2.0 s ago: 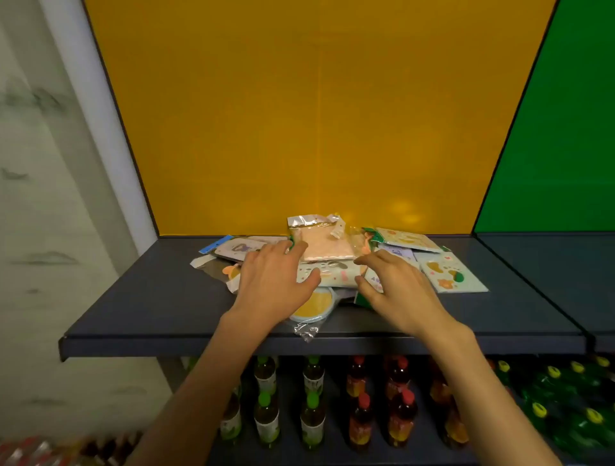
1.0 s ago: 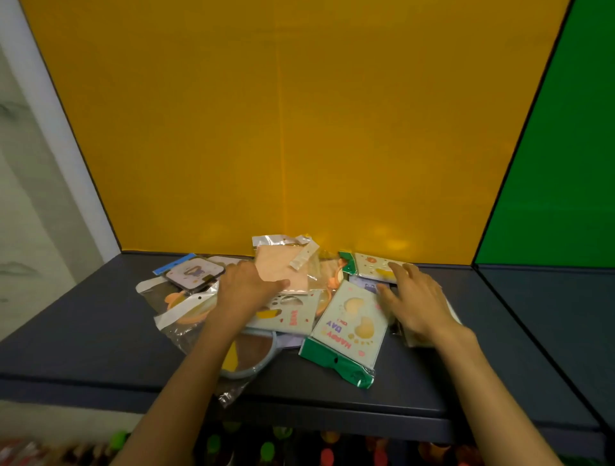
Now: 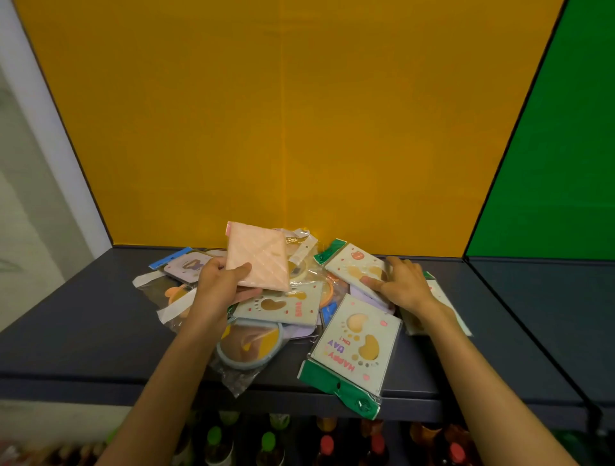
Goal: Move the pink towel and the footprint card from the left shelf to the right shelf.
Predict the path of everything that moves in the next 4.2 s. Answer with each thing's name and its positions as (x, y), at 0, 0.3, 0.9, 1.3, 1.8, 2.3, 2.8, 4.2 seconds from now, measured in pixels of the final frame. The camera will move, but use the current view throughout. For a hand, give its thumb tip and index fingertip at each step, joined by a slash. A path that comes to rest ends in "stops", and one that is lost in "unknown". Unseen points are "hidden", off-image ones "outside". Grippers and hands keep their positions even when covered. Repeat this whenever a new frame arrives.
pink quilted flat pack: (258, 257) (260, 255) (279, 256) (342, 274) (533, 310) outside outside outside
footprint card with red sticker: (357, 268) (366, 262) (379, 253) (425, 273) outside outside outside outside
left hand: (249, 265)/(242, 263) (252, 264)/(245, 261) (268, 269)/(268, 261) (328, 284)/(327, 274) (542, 336)/(540, 318) outside outside outside
right hand: (363, 278)/(385, 271) (360, 270)/(387, 270) (402, 255)/(399, 260) (454, 283)/(447, 283) outside outside outside outside

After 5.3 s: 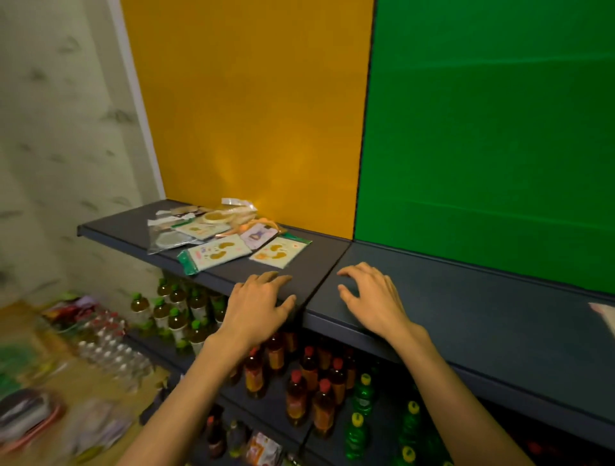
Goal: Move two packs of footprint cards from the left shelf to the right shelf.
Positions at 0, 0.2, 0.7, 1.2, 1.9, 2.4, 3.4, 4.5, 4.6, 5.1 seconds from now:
Happy Day footprint card: (217, 253) (217, 253) (217, 253) (226, 256) (222, 226) (214, 210) (230, 220) (430, 339) (461, 345) outside
footprint card with orange flower: (280, 251) (280, 251) (280, 251) (277, 250) (281, 249) (284, 254) (280, 250) (552, 435) (600, 455) outside
left hand: (295, 293)/(290, 272) (239, 284)/(237, 264) (212, 258)/(211, 242) (223, 257)/(220, 234) (208, 222)/(214, 216) (200, 215)/(203, 212) (216, 220)/(223, 219) (412, 356)/(424, 333) (444, 363)/(454, 338) (599, 344)/(602, 334)
right hand: (340, 284)/(338, 270) (293, 274)/(294, 262) (262, 260)/(266, 251) (270, 250)/(276, 245) (260, 250)/(296, 258) (265, 255)/(295, 267) (281, 256)/(283, 256) outside outside outside

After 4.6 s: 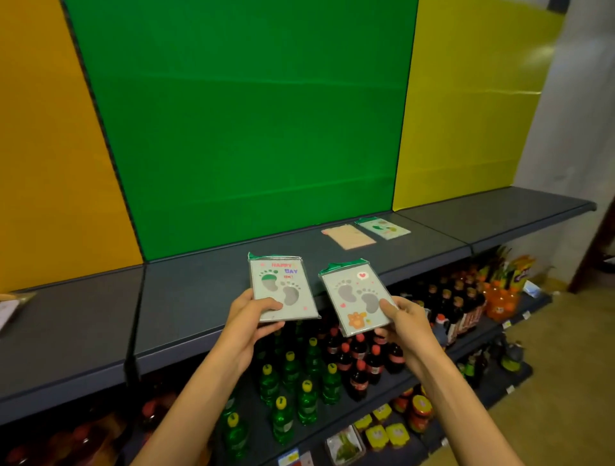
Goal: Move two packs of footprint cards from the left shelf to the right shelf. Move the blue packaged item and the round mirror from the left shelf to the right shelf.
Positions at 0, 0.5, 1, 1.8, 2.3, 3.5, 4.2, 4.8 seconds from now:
Happy Day footprint card: (283, 288) (343, 239) (348, 224) (393, 212) (393, 220) hidden hidden hidden
footprint card with orange flower: (357, 298) (394, 243) (394, 220) (402, 227) hidden hidden hidden hidden
left hand: (280, 306)/(276, 287) (335, 247)/(333, 242) (341, 229)/(340, 227) (389, 217)/(385, 216) (391, 226)/(373, 229) (114, 374)/(77, 354) outside outside
right hand: (381, 301)/(373, 304) (410, 244)/(407, 247) (405, 218)/(404, 220) (407, 213)/(407, 216) (404, 208)/(401, 210) (175, 313)/(166, 303) outside outside

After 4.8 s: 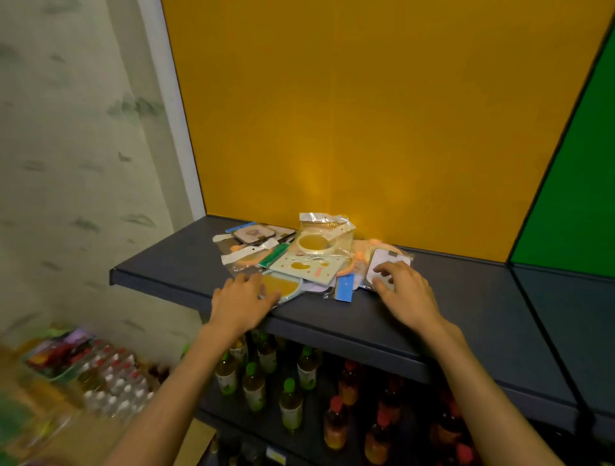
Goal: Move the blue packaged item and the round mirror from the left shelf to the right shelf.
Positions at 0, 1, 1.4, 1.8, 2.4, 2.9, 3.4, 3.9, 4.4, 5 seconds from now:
blue bear-ear round mirror: (279, 286) (274, 284) (261, 278) (236, 262) (256, 249) (327, 272) (482, 335) outside outside outside
lavender cartoon compact mirror: (386, 266) (390, 272) (390, 268) (391, 258) (402, 262) (412, 286) (607, 381) outside outside outside
left hand: (280, 288)/(261, 280) (273, 295)/(234, 245) (254, 281)/(246, 266) (227, 254)/(226, 255) (243, 240)/(243, 236) (311, 263)/(314, 257) (462, 329)/(464, 323) outside outside outside
right hand: (375, 280)/(374, 272) (367, 284)/(407, 294) (362, 284)/(411, 286) (374, 277)/(412, 265) (406, 256)/(400, 257) (401, 292)/(402, 277) outside/(610, 391) outside outside outside

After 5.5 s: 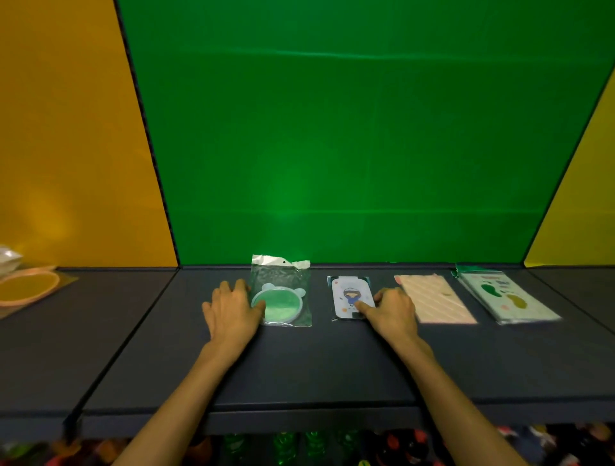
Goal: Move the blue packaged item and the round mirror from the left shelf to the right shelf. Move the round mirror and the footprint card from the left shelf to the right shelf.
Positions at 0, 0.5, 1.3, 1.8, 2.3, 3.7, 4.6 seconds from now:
blue bear-ear round mirror: (278, 305) (276, 290) stops
left hand: (262, 301)/(246, 292) (234, 313)/(228, 292) outside outside outside outside outside
right hand: (356, 301)/(374, 312) (302, 305)/(300, 292) outside outside outside outside outside

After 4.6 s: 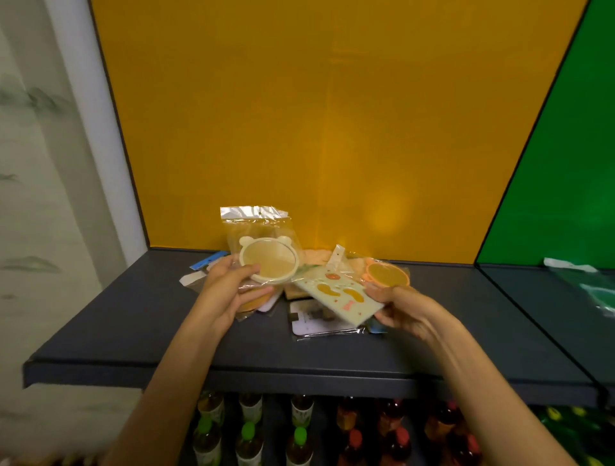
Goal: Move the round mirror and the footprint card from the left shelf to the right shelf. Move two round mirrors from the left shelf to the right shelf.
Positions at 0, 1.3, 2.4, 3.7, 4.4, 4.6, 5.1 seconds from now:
cream bear-ear round mirror: (268, 259) outside outside stops
footprint card with red sticker: (339, 294) outside outside outside outside outside hidden
left hand: (262, 267)/(255, 256) outside outside/(595, 289) outside outside outside (591, 372)/(540, 342)
right hand: (362, 294)/(363, 293) outside outside outside outside outside (595, 339)/(568, 319)

